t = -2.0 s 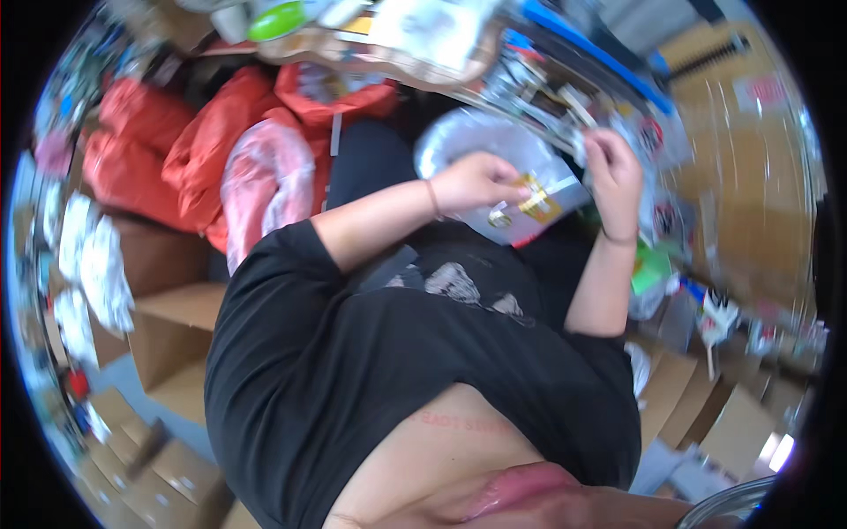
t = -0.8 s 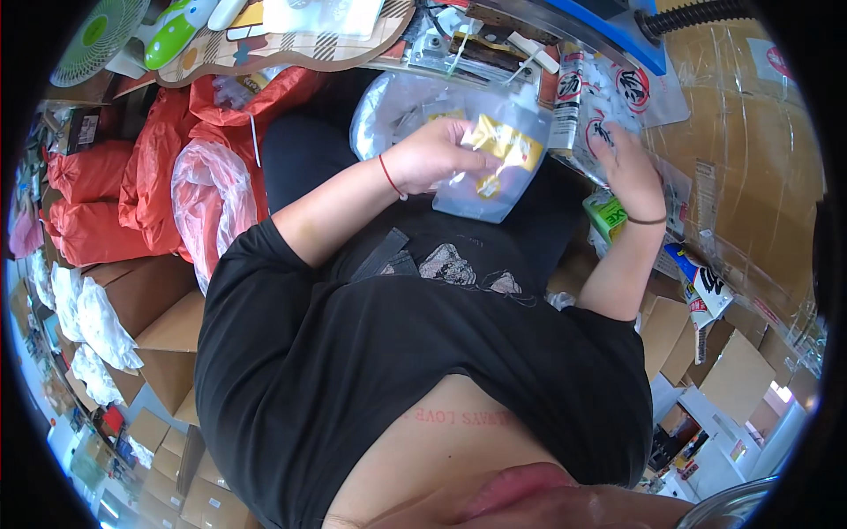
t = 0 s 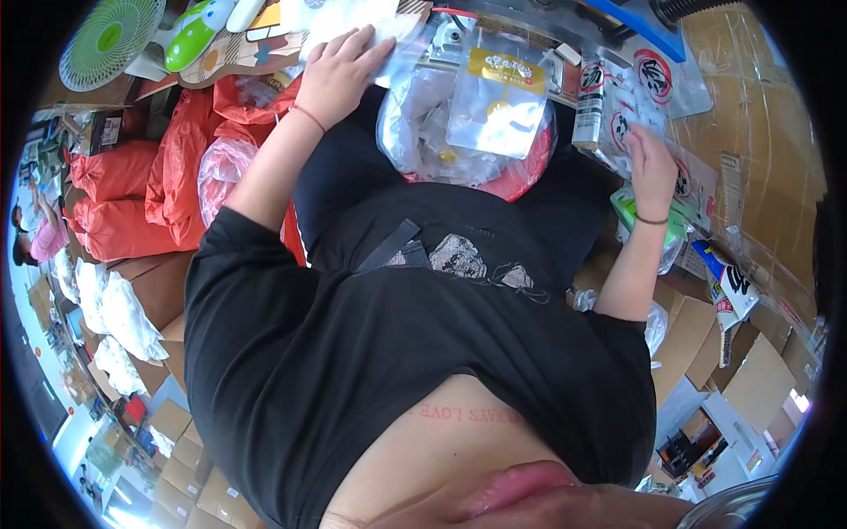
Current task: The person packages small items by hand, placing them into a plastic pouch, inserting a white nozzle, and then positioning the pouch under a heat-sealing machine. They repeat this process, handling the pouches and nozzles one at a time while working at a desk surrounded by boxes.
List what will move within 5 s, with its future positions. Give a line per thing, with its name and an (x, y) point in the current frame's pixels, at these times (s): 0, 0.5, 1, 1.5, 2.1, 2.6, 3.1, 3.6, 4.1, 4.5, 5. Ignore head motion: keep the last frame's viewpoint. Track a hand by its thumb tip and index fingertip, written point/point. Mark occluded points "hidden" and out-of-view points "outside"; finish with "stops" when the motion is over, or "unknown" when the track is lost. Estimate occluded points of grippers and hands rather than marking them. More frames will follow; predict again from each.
clear pouch with gold label: (380, 48) (510, 137) (520, 168) (532, 177) (495, 96) (503, 96) hidden hidden hidden hidden hidden
clear pouch with gold label: hidden hidden hidden hidden hidden (385, 39) (518, 129) (514, 147) (504, 96) (504, 96) hidden
clear pouch with gold label: hidden hidden hidden hidden hidden hidden hidden hidden (367, 13) (446, 60) (519, 145)
white plastic nozzle: (633, 136) (553, 76) (558, 109) (565, 125) hidden hidden hidden hidden hidden hidden hidden
white plastic nozzle: hidden hidden hidden hidden hidden (641, 142) (569, 88) (549, 86) hidden hidden hidden
white plastic nozzle: hidden hidden hidden hidden hidden hidden hidden hidden (593, 123) (541, 102) (556, 89)
left hand: (380, 39)/(367, 17) (494, 136)/(486, 138) (521, 151)/(522, 162) (531, 155)/(535, 168) (495, 83)/(498, 72) (388, 48)/(387, 38) (501, 139)/(496, 133) (515, 141)/(524, 140) (393, 10)/outside (429, 76)/(422, 74) (510, 146)/(515, 147)
right hand: (627, 141)/(630, 136) (546, 83)/(553, 76) (562, 100)/(559, 98) (567, 112)/(567, 105) (593, 166)/(596, 145) (628, 139)/(629, 128) (583, 91)/(578, 90) (608, 106)/(616, 85) (586, 126)/(586, 103) (548, 97)/(548, 90) (574, 91)/(566, 78)

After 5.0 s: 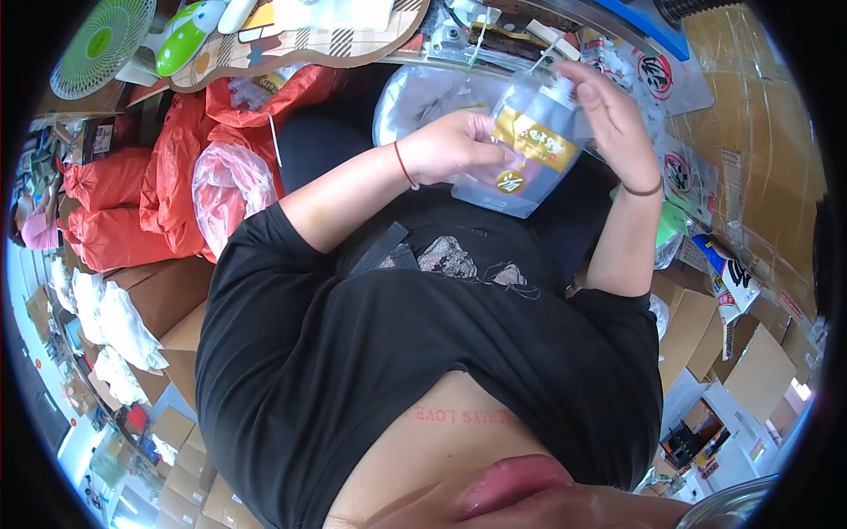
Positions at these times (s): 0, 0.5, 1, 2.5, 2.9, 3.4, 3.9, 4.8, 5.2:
clear pouch with gold label: (525, 149) (507, 106) (507, 106) hidden hidden hidden hidden hidden hidden
clear pouch with gold label: hidden (322, 4) (475, 79) (506, 128) hidden hidden hidden hidden hidden
clear pouch with gold label: hidden hidden hidden (490, 98) (519, 161) (513, 100) (513, 100) hidden hidden
clear pouch with gold label: hidden hidden hidden hidden hidden outside (473, 80) (509, 114) (508, 96)
white plastic nozzle: hidden (627, 111) (547, 92) hidden hidden hidden hidden hidden hidden
white plastic nozzle: hidden hidden hidden (551, 82) (554, 99) hidden hidden hidden hidden
white plastic nozzle: hidden hidden hidden hidden hidden (640, 122) (564, 97) hidden hidden
left hand: (515, 149)/(519, 151) (409, 16)/outside (447, 93)/(438, 96) (465, 107)/(449, 107) (520, 154)/(523, 155) (412, 1)/outside (452, 95)/(443, 86) (506, 90)/(501, 81) (389, 62)/(389, 22)
right hand: (579, 93)/(570, 80) (626, 119)/(628, 104) (561, 92)/(556, 83) (554, 87)/(546, 77) (587, 97)/(580, 78) (635, 125)/(643, 113) (570, 94)/(573, 88) (609, 126)/(612, 104) (621, 98)/(634, 79)

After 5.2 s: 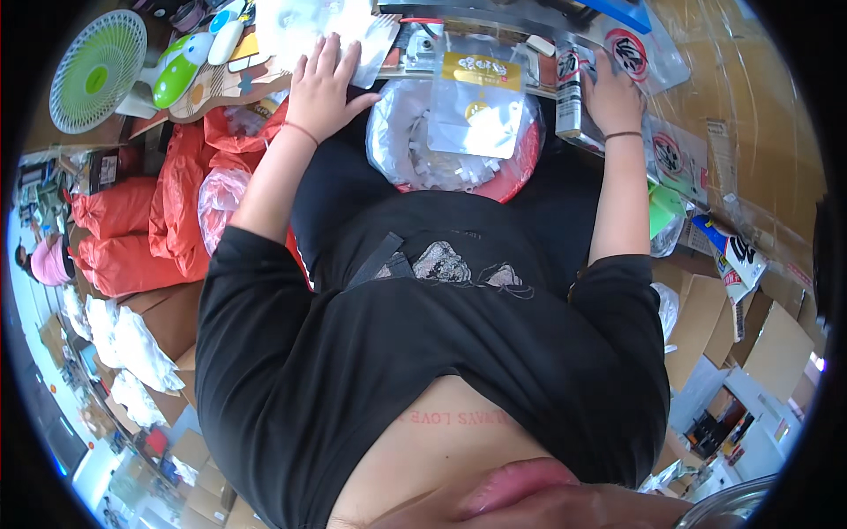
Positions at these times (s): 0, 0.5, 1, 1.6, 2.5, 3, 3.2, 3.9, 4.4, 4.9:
clear pouch with gold label: (352, 42) (346, 46) (386, 65) (497, 148) (472, 100) (472, 100) (472, 100) hidden hidden hidden
clear pouch with gold label: hidden hidden hidden hidden hidden (347, 62) (355, 61) (505, 181) (501, 178) (462, 109)
white plastic nozzle: hidden hidden (632, 121) (535, 98) hidden hidden (463, 82) hidden hidden hidden
white plastic nozzle: hidden hidden hidden hidden hidden (629, 119) (615, 110) (546, 114) (538, 116) hidden
left hand: (359, 81)/(353, 43) (330, 78)/(347, 56) (369, 74)/(371, 73) (477, 150)/(475, 148) (345, 36)/(330, 28) (335, 79)/(337, 55) (339, 80)/(343, 71) (487, 161)/(492, 167) (489, 169)/(495, 175) (441, 79)/(437, 73)
right hand: (592, 83)/(603, 62) (596, 110)/(595, 87) (622, 118)/(621, 96) (539, 104)/(536, 95) (583, 147)/(585, 134) (612, 116)/(616, 108) (604, 109)/(605, 98) (548, 100)/(547, 97) (545, 102)/(545, 92) (605, 95)/(609, 90)

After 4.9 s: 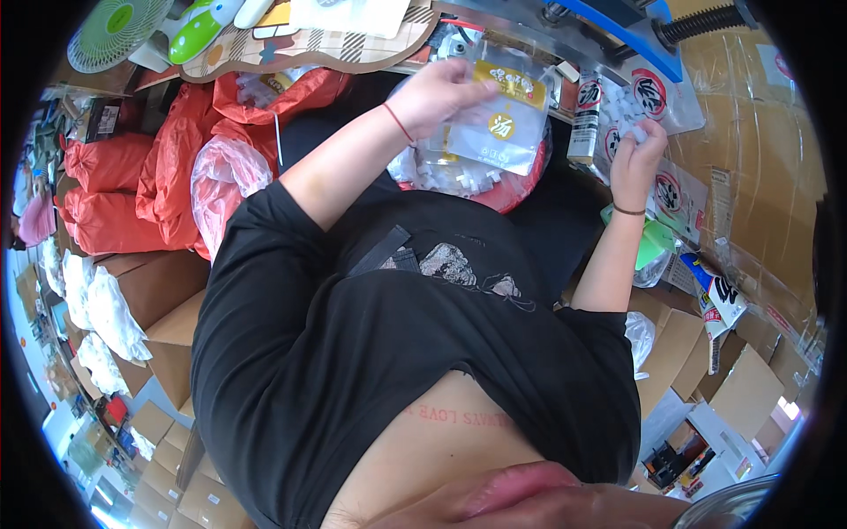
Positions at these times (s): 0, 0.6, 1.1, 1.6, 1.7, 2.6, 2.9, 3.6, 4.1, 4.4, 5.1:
clear pouch with gold label: hidden (441, 82) (516, 184) (503, 111) (503, 111) hidden hidden hidden hidden hidden hidden
clear pouch with gold label: hidden hidden hidden hidden outside (520, 177) (519, 140) (508, 111) (508, 111) hidden hidden
clear pouch with gold label: hidden hidden hidden hidden hidden hidden hidden (413, 52) (461, 96) (519, 150) (491, 97)
white plastic nozzle: (637, 132) (541, 133) (560, 130) hidden hidden hidden hidden hidden hidden hidden hidden
white plastic nozzle: hidden hidden hidden hidden (609, 166) (564, 133) (547, 77) hidden hidden hidden hidden
white plastic nozzle: hidden hidden hidden hidden hidden hidden hidden (639, 166) (600, 139) (559, 91) hidden
left hand: (487, 79)/(480, 73) (426, 92)/(421, 83) (519, 166)/(519, 178) (464, 53)/(452, 39) (415, 15)/outside (511, 163)/(515, 163) (519, 139)/(527, 133) (391, 64)/(404, 40) (428, 100)/(425, 94) (499, 145)/(495, 142) (493, 88)/(498, 82)
right hand: (632, 127)/(636, 122) (567, 120)/(564, 111) (574, 119)/(560, 108) (595, 175)/(599, 161) (606, 169)/(608, 157) (572, 116)/(563, 108) (608, 149)/(616, 139) (628, 158)/(636, 143) (595, 133)/(591, 123) (570, 95)/(565, 91) (622, 139)/(616, 137)

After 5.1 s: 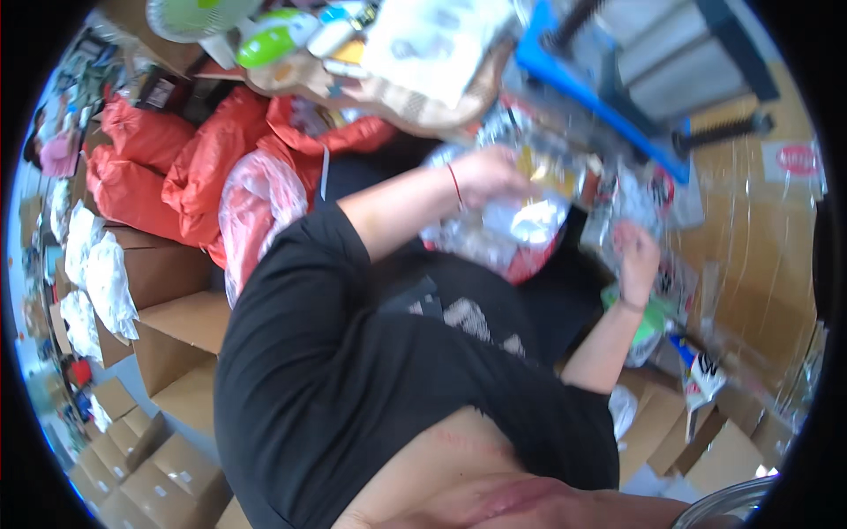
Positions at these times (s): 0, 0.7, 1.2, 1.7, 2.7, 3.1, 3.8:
clear pouch with gold label: hidden (487, 153) (530, 264) (538, 193) (505, 232) hidden hidden
clear pouch with gold label: hidden hidden hidden hidden (525, 181) (549, 251) (568, 253)
white plastic nozzle: hidden (562, 218) (573, 231) hidden hidden hidden hidden
left hand: (536, 179)/(539, 173) (467, 163)/(462, 157) (525, 267)/(523, 270) (536, 170)/(529, 158) (503, 190)/(493, 183) (550, 238)/(544, 243) (566, 241)/(565, 246)
right hand: (627, 227)/(622, 225) (580, 209)/(581, 201) (582, 228)/(581, 215) (622, 226)/(631, 206) (613, 216)/(602, 211) (594, 208)/(597, 209) (610, 214)/(612, 216)

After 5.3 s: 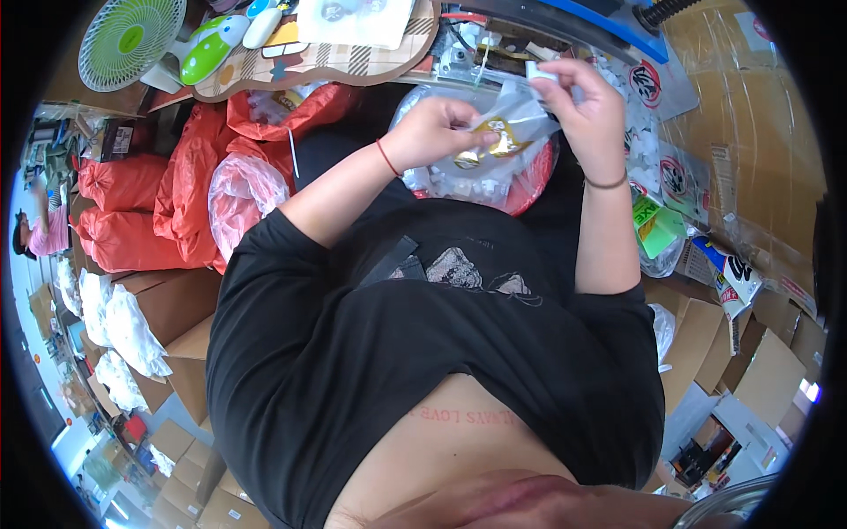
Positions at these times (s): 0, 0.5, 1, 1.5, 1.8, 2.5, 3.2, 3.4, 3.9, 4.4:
clear pouch with gold label: (500, 130) (511, 118) (508, 109) hidden hidden hidden hidden hidden hidden hidden
clear pouch with gold label: hidden hidden (385, 39) (511, 117) (530, 171) (505, 99) (516, 98) (516, 98) hidden hidden
clear pouch with gold label: hidden hidden hidden hidden hidden hidden (441, 61) (498, 108) (515, 126) (507, 105)
white plastic nozzle: (539, 73) (523, 56) hidden hidden hidden hidden hidden hidden hidden hidden
white plastic nozzle: hidden hidden (606, 116) (534, 71) (563, 114) hidden hidden hidden hidden hidden
white plastic nozzle: hidden hidden hidden hidden hidden hidden (545, 111) (557, 68) (530, 64) hidden
left hand: (487, 139)/(478, 141) (512, 123)/(519, 120) (389, 59)/(383, 24) (486, 125)/(481, 128) (523, 149)/(529, 158) (500, 84)/(503, 82) (427, 76)/(427, 68) (482, 117)/(476, 122) (518, 127)/(524, 123) (408, 30)/outside
right hand: (550, 84)/(545, 81) (611, 103)/(608, 98) (600, 121)/(602, 106) (544, 76)/(543, 75) (568, 107)/(564, 108) (608, 122)/(608, 107) (561, 105)/(558, 97) (560, 74)/(553, 71) (613, 103)/(613, 86) (612, 116)/(611, 95)

